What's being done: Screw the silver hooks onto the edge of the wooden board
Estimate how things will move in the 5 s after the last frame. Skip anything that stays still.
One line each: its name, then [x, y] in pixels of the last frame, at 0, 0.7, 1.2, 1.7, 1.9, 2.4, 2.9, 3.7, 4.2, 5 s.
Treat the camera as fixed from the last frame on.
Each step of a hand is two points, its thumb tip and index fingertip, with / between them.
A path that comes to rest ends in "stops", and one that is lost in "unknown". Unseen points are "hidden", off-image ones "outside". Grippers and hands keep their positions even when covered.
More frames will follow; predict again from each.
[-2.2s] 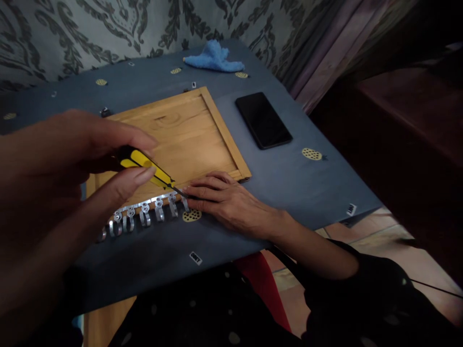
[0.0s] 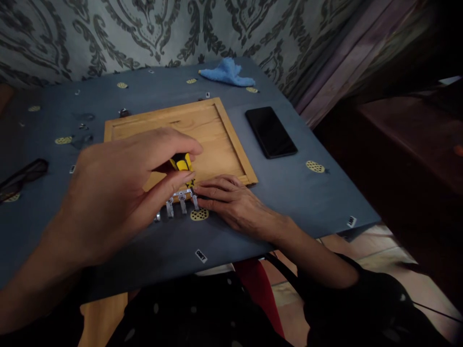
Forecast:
yellow and black screwdriver: [185, 168] [188, 172] [191, 170] [195, 166] [194, 168] [192, 163] [195, 160] [188, 160] [190, 160] [193, 164]
left hand: [185, 163]/[197, 153] [186, 171]/[205, 156] [196, 172]/[216, 161] [193, 171]/[212, 151] [197, 171]/[210, 156] [195, 167]/[215, 150] [196, 163]/[212, 144] [197, 163]/[203, 139] [201, 162]/[206, 141] [198, 165]/[210, 145]

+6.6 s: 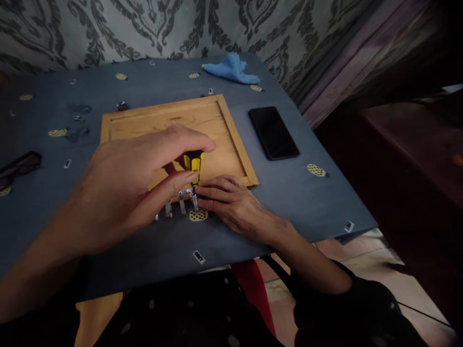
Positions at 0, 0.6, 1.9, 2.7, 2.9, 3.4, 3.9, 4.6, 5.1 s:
yellow and black screwdriver: [194, 167] [195, 170] hidden [244, 178] [244, 171] [235, 162] [233, 158] [232, 172] [229, 175]
left hand: [197, 165]/[214, 148] [205, 173]/[213, 146] unknown
right hand: [209, 207]/[190, 203] [208, 207]/[190, 203] [211, 205]/[192, 205] [223, 194]/[225, 145] [227, 176]/[228, 137] [226, 163]/[225, 142] [216, 167]/[217, 147] [219, 180]/[220, 155] [216, 183]/[217, 159]

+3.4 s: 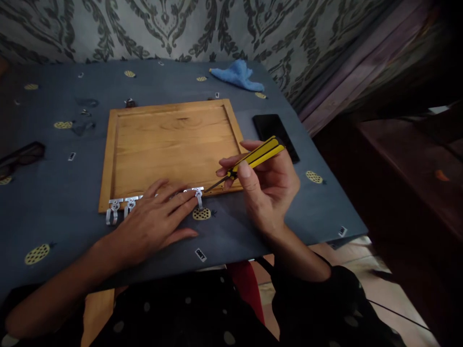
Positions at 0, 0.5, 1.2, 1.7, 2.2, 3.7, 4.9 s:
yellow and black screwdriver: [246, 164] [246, 159] [243, 172] [240, 176] [239, 177] [231, 177] [216, 165]
left hand: [198, 229]/[198, 201] [197, 220]/[199, 203] [193, 215]/[205, 202] [195, 209]/[205, 203] [195, 209]/[204, 203] [237, 177]/[235, 171] [217, 171]/[237, 153]
right hand: [238, 164]/[237, 144] [229, 167]/[231, 148] [228, 180]/[233, 156] [225, 183]/[229, 160] [222, 184]/[226, 162] [201, 188]/[207, 187] [193, 212]/[197, 191]

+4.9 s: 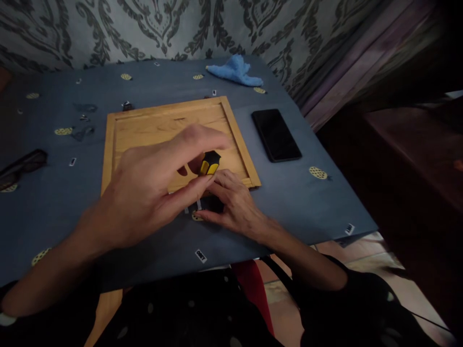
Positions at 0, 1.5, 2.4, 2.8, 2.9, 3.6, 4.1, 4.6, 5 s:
yellow and black screwdriver: [208, 167] [212, 168] [209, 165] [203, 164] [201, 165] [196, 166] stops
left hand: [209, 172]/[228, 153] [218, 168]/[238, 163] [211, 164]/[239, 152] [216, 166]/[229, 152] [216, 163]/[223, 146] [205, 166]/[213, 152] unknown
right hand: [191, 214]/[195, 192] [196, 210]/[191, 175] [199, 210]/[190, 184] [200, 210]/[190, 182] [199, 210]/[190, 182] [199, 210]/[190, 180] stops

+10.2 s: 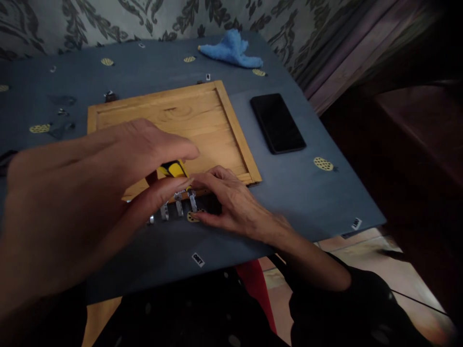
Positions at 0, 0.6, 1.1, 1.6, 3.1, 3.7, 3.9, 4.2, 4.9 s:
yellow and black screwdriver: [174, 172] [181, 169] [184, 169] [188, 167] [185, 168] [187, 171] [180, 179] [185, 182] [184, 179]
left hand: [182, 172]/[197, 155] [192, 165]/[204, 141] [201, 161]/[210, 156] [208, 168]/[219, 159] [208, 170]/[211, 163] [199, 175]/[209, 161] [188, 176]/[207, 167] [186, 183]/[204, 175] [191, 183]/[207, 176]
right hand: [196, 211]/[184, 183] [195, 212]/[183, 183] [195, 211]/[183, 182] [195, 210]/[182, 185] [192, 213]/[182, 183] [197, 211]/[184, 186] [195, 210]/[185, 189] [189, 208]/[187, 186] [186, 210]/[187, 184]

